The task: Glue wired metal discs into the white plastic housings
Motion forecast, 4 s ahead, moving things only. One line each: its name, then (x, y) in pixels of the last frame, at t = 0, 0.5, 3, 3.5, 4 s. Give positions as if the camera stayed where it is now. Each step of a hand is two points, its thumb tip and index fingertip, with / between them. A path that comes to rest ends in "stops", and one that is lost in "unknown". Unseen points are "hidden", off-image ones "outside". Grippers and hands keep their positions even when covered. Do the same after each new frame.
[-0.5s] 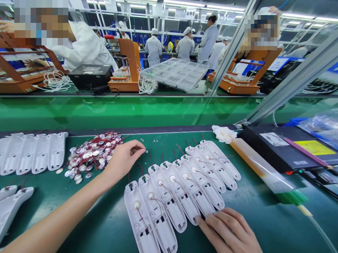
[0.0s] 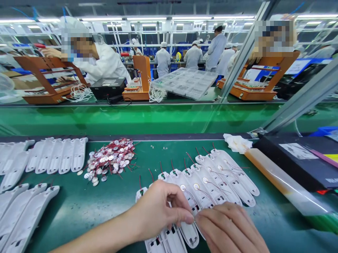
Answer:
small metal spring contact: (165, 148) (165, 148) (164, 148) (192, 176) (248, 233)
left hand: (205, 221)/(189, 217) (153, 145)/(154, 147) (159, 150)/(161, 148) (186, 172)/(185, 173) (230, 222)/(223, 213)

